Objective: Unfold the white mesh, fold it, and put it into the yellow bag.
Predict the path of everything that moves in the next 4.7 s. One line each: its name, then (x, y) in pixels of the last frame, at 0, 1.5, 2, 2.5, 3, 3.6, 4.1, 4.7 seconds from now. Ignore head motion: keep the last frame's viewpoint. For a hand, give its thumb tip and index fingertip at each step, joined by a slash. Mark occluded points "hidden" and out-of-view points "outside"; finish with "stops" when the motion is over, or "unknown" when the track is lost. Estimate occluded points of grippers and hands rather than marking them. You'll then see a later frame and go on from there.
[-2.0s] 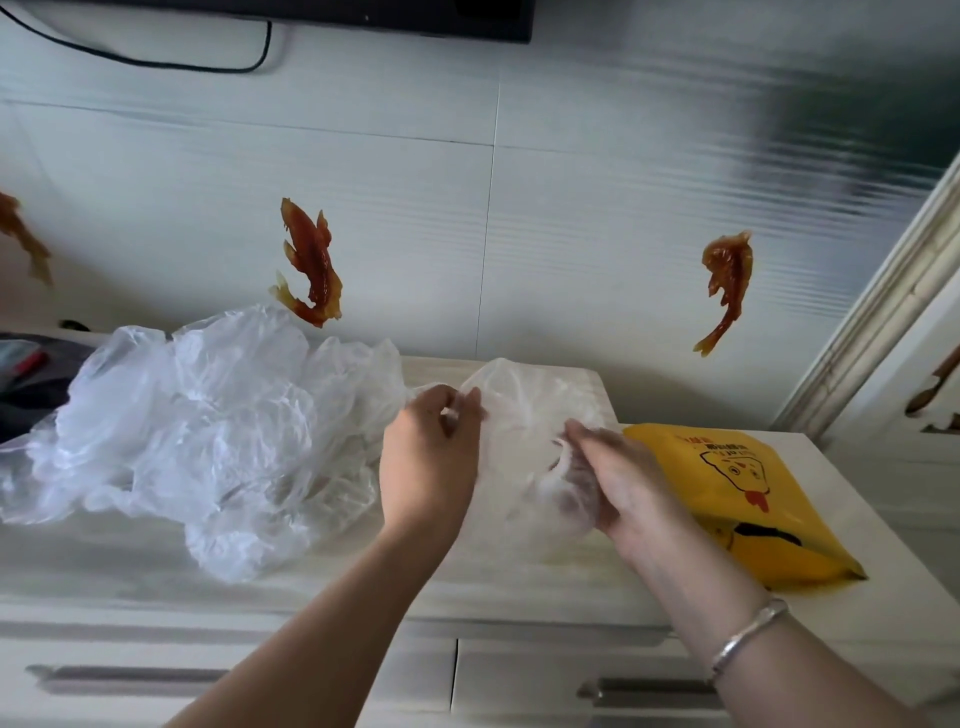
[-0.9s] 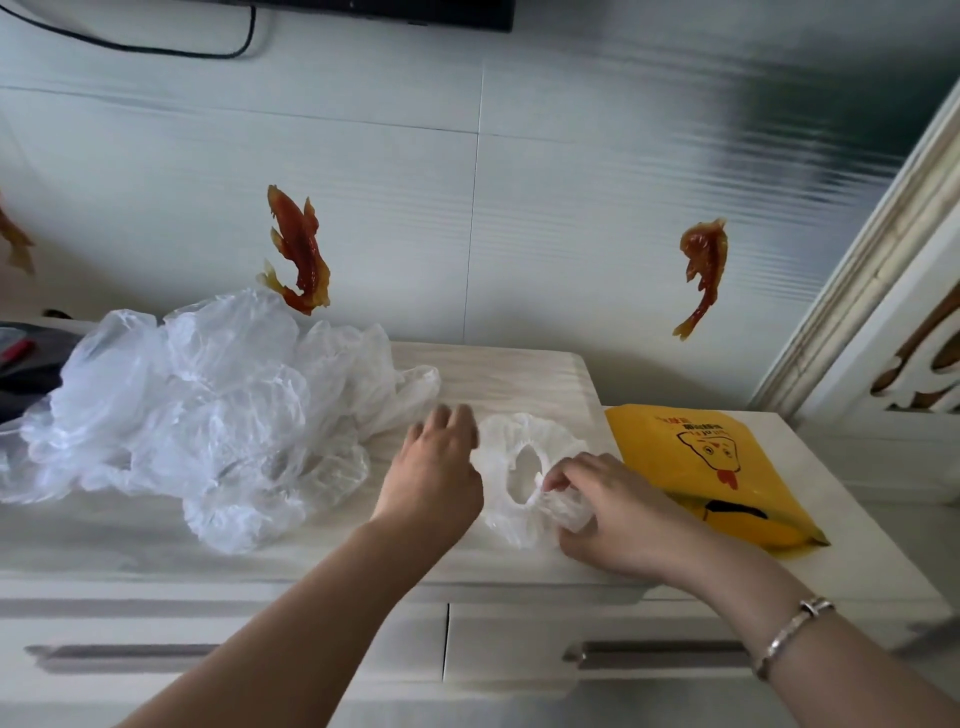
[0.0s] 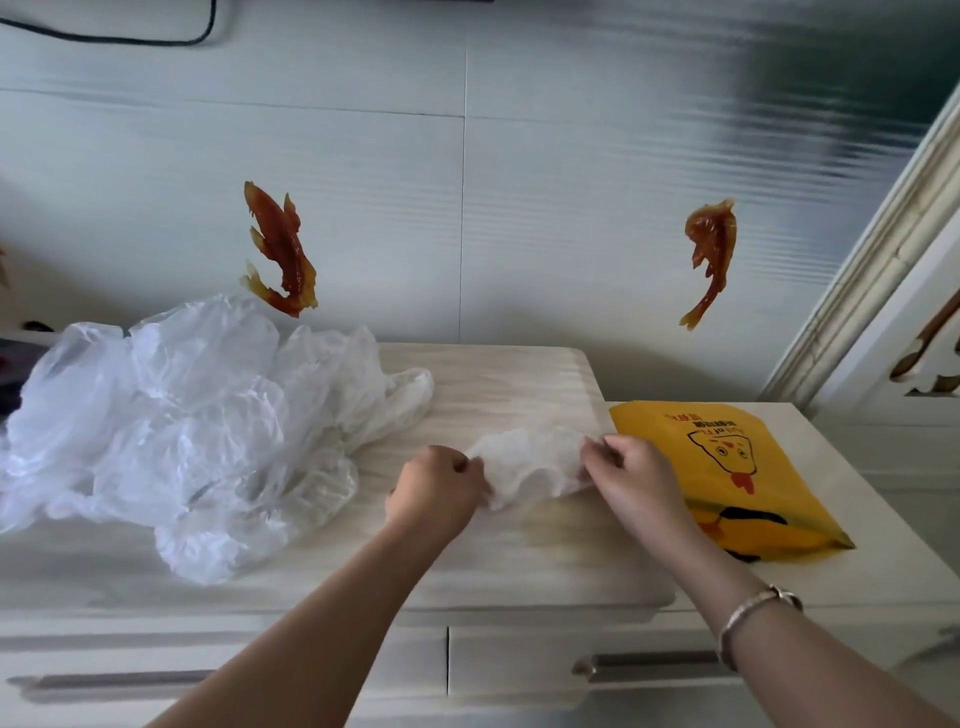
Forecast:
white translucent mesh cover: (530, 465) (504, 478) (524, 507) (530, 488) (533, 460) (528, 462) (522, 465) (529, 458)
left hand: (475, 456)/(482, 495) (488, 501)/(479, 444) (449, 519)/(480, 515) (518, 535)/(526, 488) (530, 499)/(516, 487) (503, 469)/(491, 493) (472, 485)/(482, 465) (506, 471)/(499, 491)
right hand: (582, 439)/(583, 478) (514, 488)/(528, 428) (534, 546)/(496, 491) (557, 566)/(519, 501) (545, 495)/(556, 512) (561, 473)/(549, 467) (526, 519)/(518, 467) (546, 461)/(546, 478)

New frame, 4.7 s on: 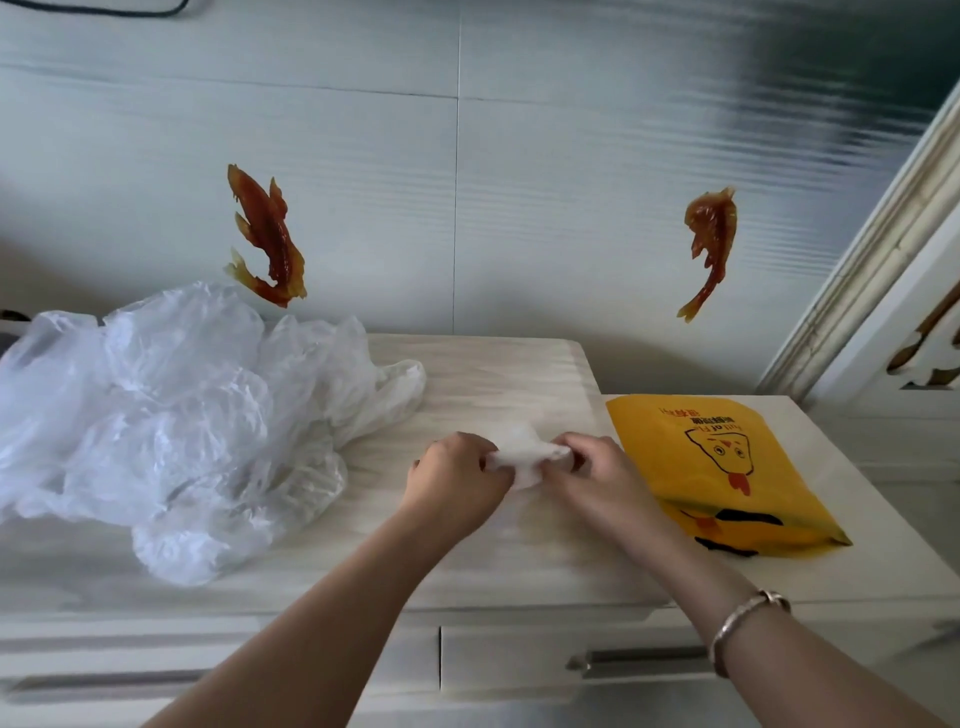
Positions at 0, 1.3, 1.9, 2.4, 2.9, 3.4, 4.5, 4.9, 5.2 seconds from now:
white translucent mesh cover: (523, 453) (619, 466) (789, 524) (764, 484) hidden hidden hidden hidden hidden
yellow bag with cartoon print: (723, 474) (723, 474) (723, 474) (730, 482) (761, 492) (712, 518) (751, 513) stops
left hand: (500, 466)/(493, 488) (600, 468)/(580, 444) (695, 504)/(679, 496) (679, 451)/(680, 430) (659, 465)/(673, 427) (684, 506)/(699, 478) (493, 492)/(521, 489) (330, 489)/(350, 467) (325, 499)/(346, 481)
right hand: (542, 456)/(541, 474) (645, 455)/(663, 432) (812, 515)/(783, 525) (795, 484)/(754, 475) (689, 479)/(672, 469) (752, 516)/(711, 492) (611, 475)/(605, 494) (396, 473)/(372, 478) (391, 461)/(366, 465)

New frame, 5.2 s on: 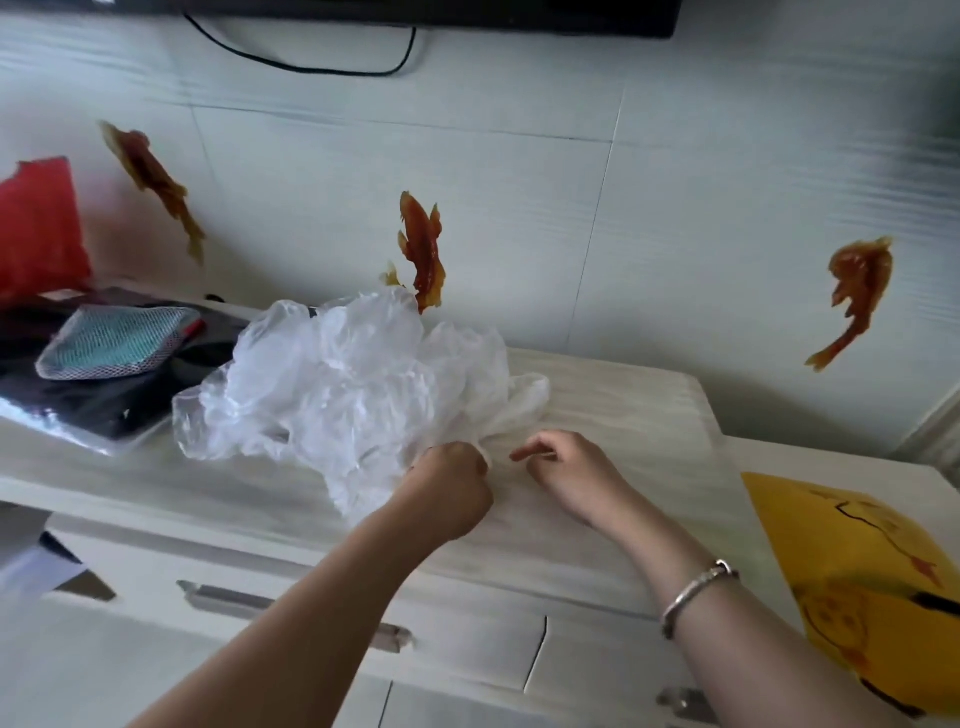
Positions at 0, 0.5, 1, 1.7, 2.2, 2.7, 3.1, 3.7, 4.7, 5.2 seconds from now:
white translucent mesh cover: (378, 483) (516, 518) (604, 485) (629, 469) (618, 463) (618, 472) (615, 495) (609, 506) (612, 475) (615, 489)
left hand: (471, 482)/(484, 471) (510, 486)/(565, 491) (585, 424)/(575, 451) (570, 405)/(555, 412) (592, 411)/(613, 425) (565, 411)/(567, 435) (566, 437)/(544, 407) (600, 552)/(572, 447) (559, 481)/(560, 485) (557, 452)/(544, 465)
right hand: (527, 459)/(505, 459) (572, 485)/(575, 483) (665, 437)/(631, 436) (691, 434)/(683, 440) (670, 472)/(634, 464) (687, 437)/(670, 450) (691, 470)/(685, 432) (642, 551)/(637, 463) (669, 473)/(661, 511) (669, 465)/(686, 479)

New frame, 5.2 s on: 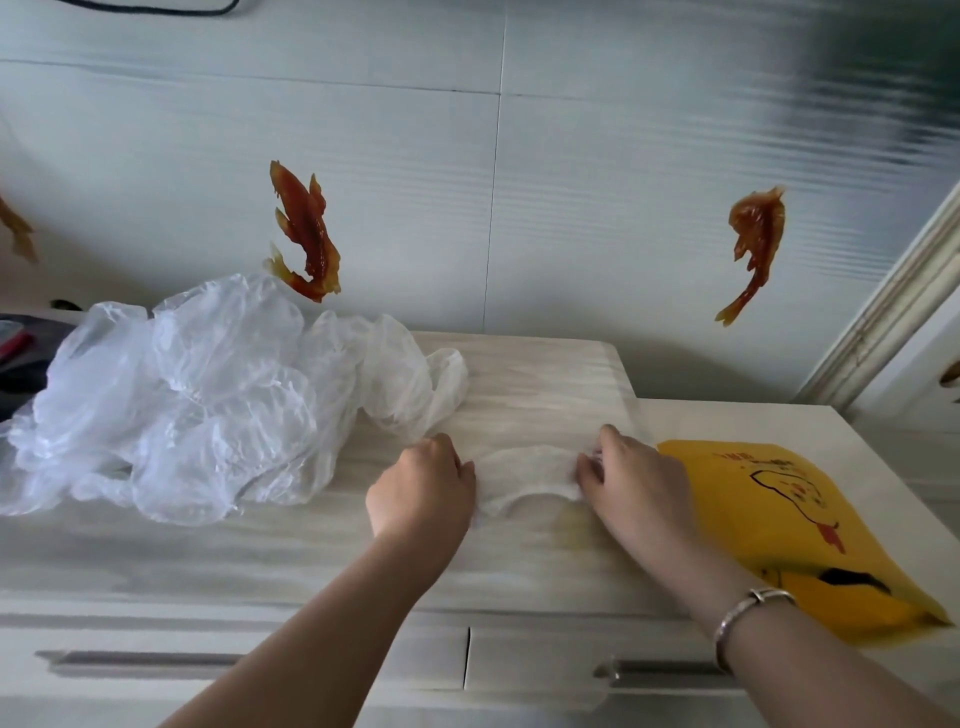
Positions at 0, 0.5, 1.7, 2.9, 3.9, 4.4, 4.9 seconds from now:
white translucent mesh cover: (528, 476) (541, 478) (570, 494) (555, 473) (554, 476) (542, 483) (650, 473)
left hand: (462, 446)/(451, 461) (469, 476)/(467, 487) (533, 509)/(537, 506) (537, 509)/(529, 499) (538, 466)/(520, 490) (530, 478)/(506, 465) (630, 453)/(606, 444)
right hand: (581, 444)/(599, 457) (515, 473)/(513, 445) (590, 557)/(553, 504) (566, 473)/(559, 474) (568, 453)/(574, 468) (545, 461)/(560, 467) (700, 468)/(719, 445)

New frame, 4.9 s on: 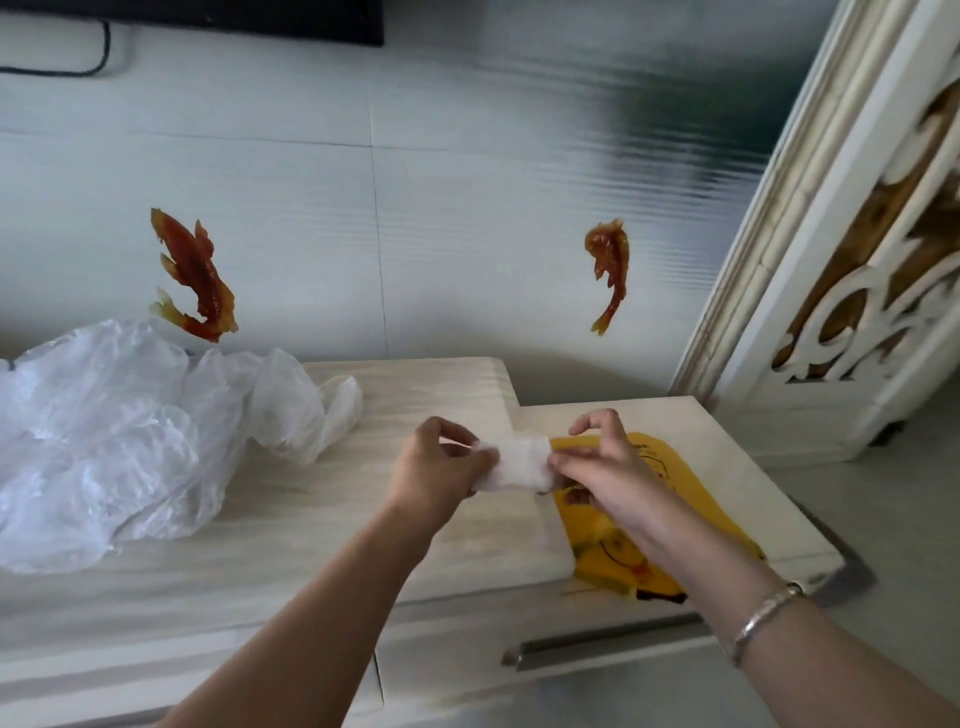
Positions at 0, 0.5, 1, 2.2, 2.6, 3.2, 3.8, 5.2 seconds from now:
white translucent mesh cover: (514, 464) (684, 488) (663, 504) hidden hidden hidden hidden hidden
white translucent mesh cover: (333, 411) (333, 411) (333, 411) (333, 411) (333, 411) (334, 403) (402, 452) (440, 460)
yellow bag with cartoon print: (653, 515) (654, 526) (643, 504) stops
left hand: (494, 448)/(474, 442) (633, 491)/(627, 549) (588, 481)/(606, 443) (574, 514)/(607, 505) (341, 485)/(375, 478) (233, 495)/(264, 478) (317, 478)/(325, 434) (414, 439)/(416, 433)
right hand: (550, 453)/(564, 433) (729, 493)/(700, 499) (685, 497)/(667, 503) (666, 498)/(631, 508) (433, 455)/(399, 466) (329, 464)/(310, 473) (433, 425)/(396, 432) (464, 434)/(439, 439)

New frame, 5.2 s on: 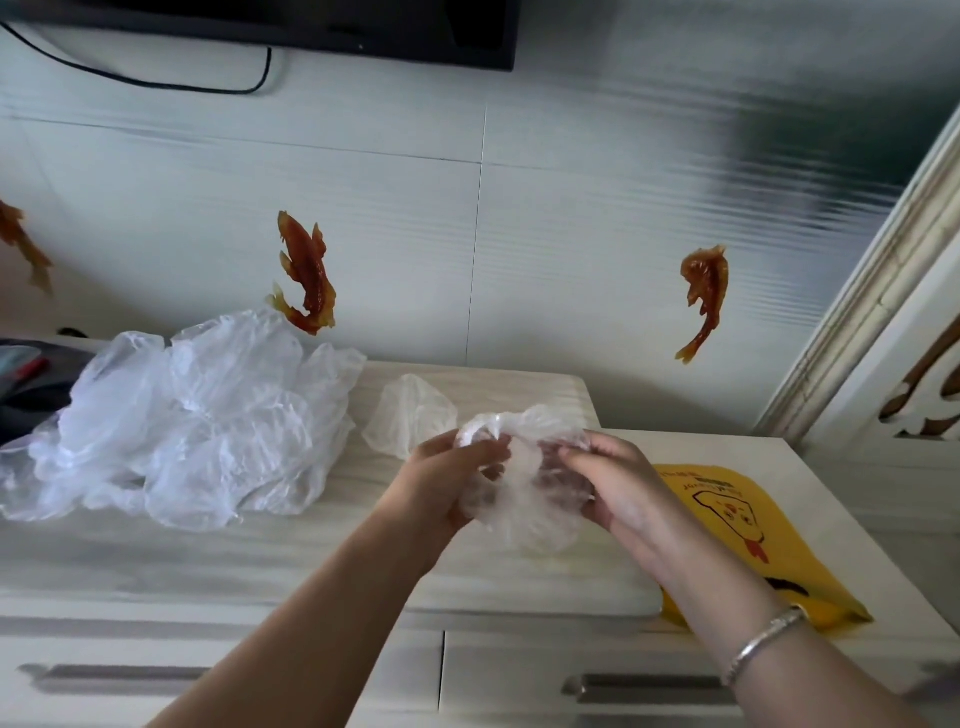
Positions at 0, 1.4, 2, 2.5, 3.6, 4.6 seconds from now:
white translucent mesh cover: (523, 474) (525, 442) (532, 465) (540, 491) (512, 517) (512, 507)
left hand: (512, 451)/(514, 446) (458, 411)/(456, 410) (450, 419)/(465, 416) (485, 430)/(491, 464) (507, 533)/(488, 461) (507, 572)/(497, 503)
right hand: (556, 452)/(534, 454) (584, 439)/(561, 427) (595, 424)/(578, 421) (579, 414)/(566, 419) (529, 531)/(530, 468) (546, 519)/(531, 516)

